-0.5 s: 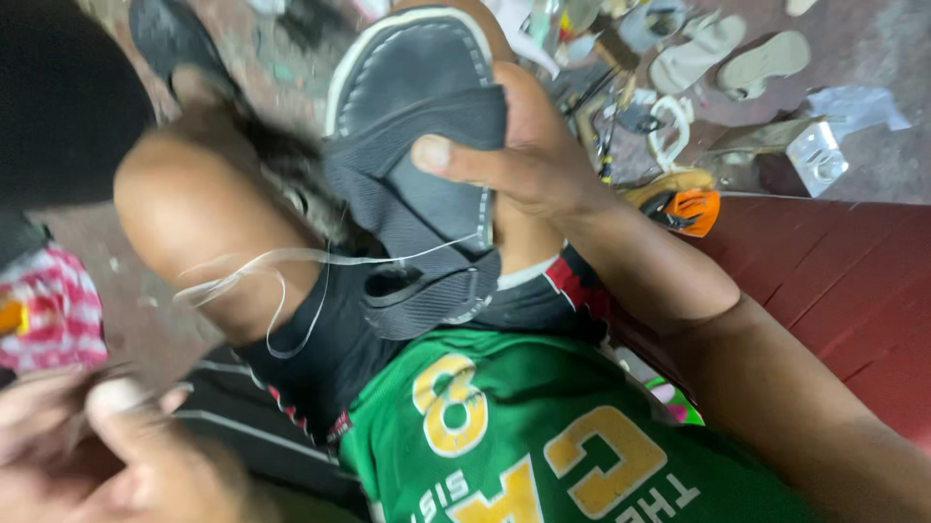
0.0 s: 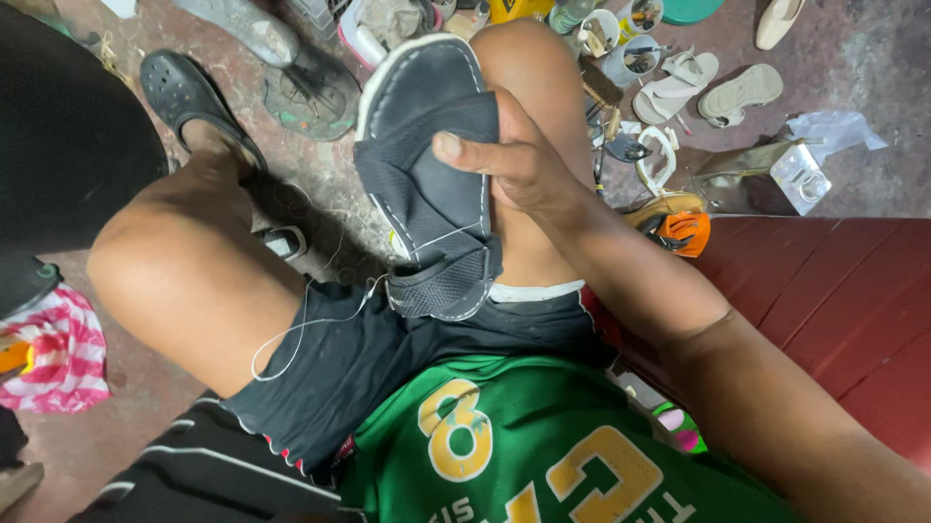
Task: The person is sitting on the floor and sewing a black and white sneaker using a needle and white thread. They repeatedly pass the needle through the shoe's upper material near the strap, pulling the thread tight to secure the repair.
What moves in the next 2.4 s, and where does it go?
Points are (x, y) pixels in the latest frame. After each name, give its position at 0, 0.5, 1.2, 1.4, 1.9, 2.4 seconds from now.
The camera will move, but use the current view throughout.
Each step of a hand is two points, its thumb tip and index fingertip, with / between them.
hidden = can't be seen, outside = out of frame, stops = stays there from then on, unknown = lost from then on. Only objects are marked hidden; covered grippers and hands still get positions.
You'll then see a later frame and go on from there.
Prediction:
black sandal with white sole: (428, 177) (449, 168) (426, 174) (371, 175) (335, 177) (312, 172)
white thread: (356, 308) (328, 273) (316, 307) (300, 340) (369, 214) hidden
stitching awl with yellowish handle: hidden hidden hidden (478, 154) (453, 131) (420, 142)
left hand: (168, 400)/(141, 393) (193, 349)/(148, 328) (401, 217)/(408, 202) (367, 225)/(365, 188) (336, 226)/(327, 188) (314, 220)/(301, 175)
right hand: (441, 149)/(406, 115) (473, 145)/(442, 94) (445, 135)/(405, 93) (454, 119)/(400, 86) (430, 153)/(404, 141) (416, 147)/(399, 152)

